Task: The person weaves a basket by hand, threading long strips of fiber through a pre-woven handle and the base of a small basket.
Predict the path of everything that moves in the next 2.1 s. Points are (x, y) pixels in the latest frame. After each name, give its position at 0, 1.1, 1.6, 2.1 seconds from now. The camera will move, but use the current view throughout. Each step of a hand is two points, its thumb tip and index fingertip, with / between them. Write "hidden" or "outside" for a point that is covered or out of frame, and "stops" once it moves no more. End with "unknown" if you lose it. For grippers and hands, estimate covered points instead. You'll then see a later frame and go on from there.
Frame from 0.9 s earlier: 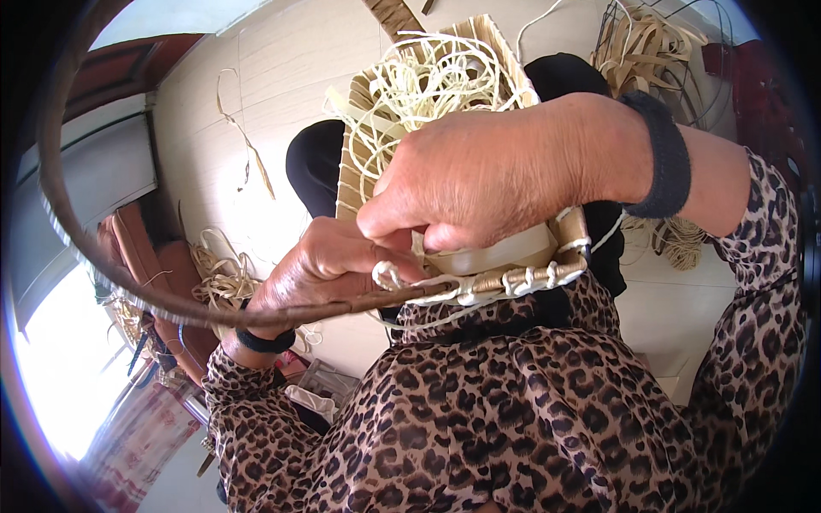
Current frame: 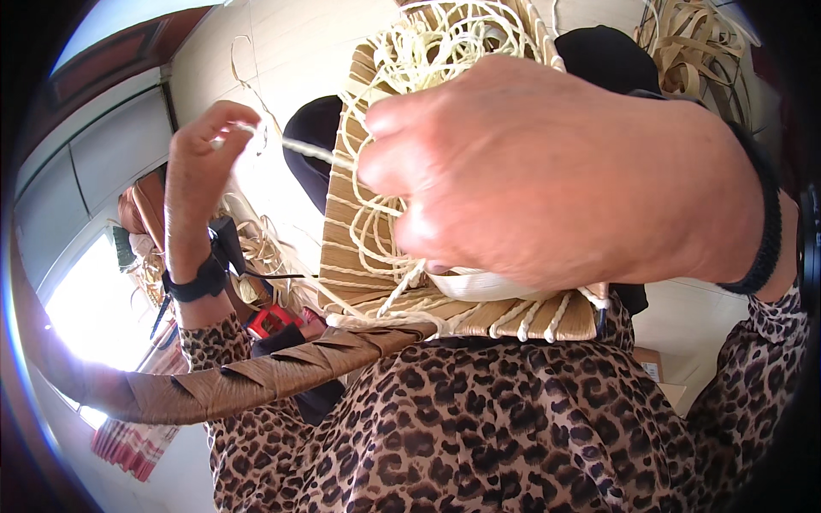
small woven basket with brown handle: (443, 301) (472, 155) (479, 140) (497, 136)
left hand: (255, 121)/(262, 109) (441, 251)/(455, 232) (439, 235)/(446, 202) (452, 223)/(459, 191)

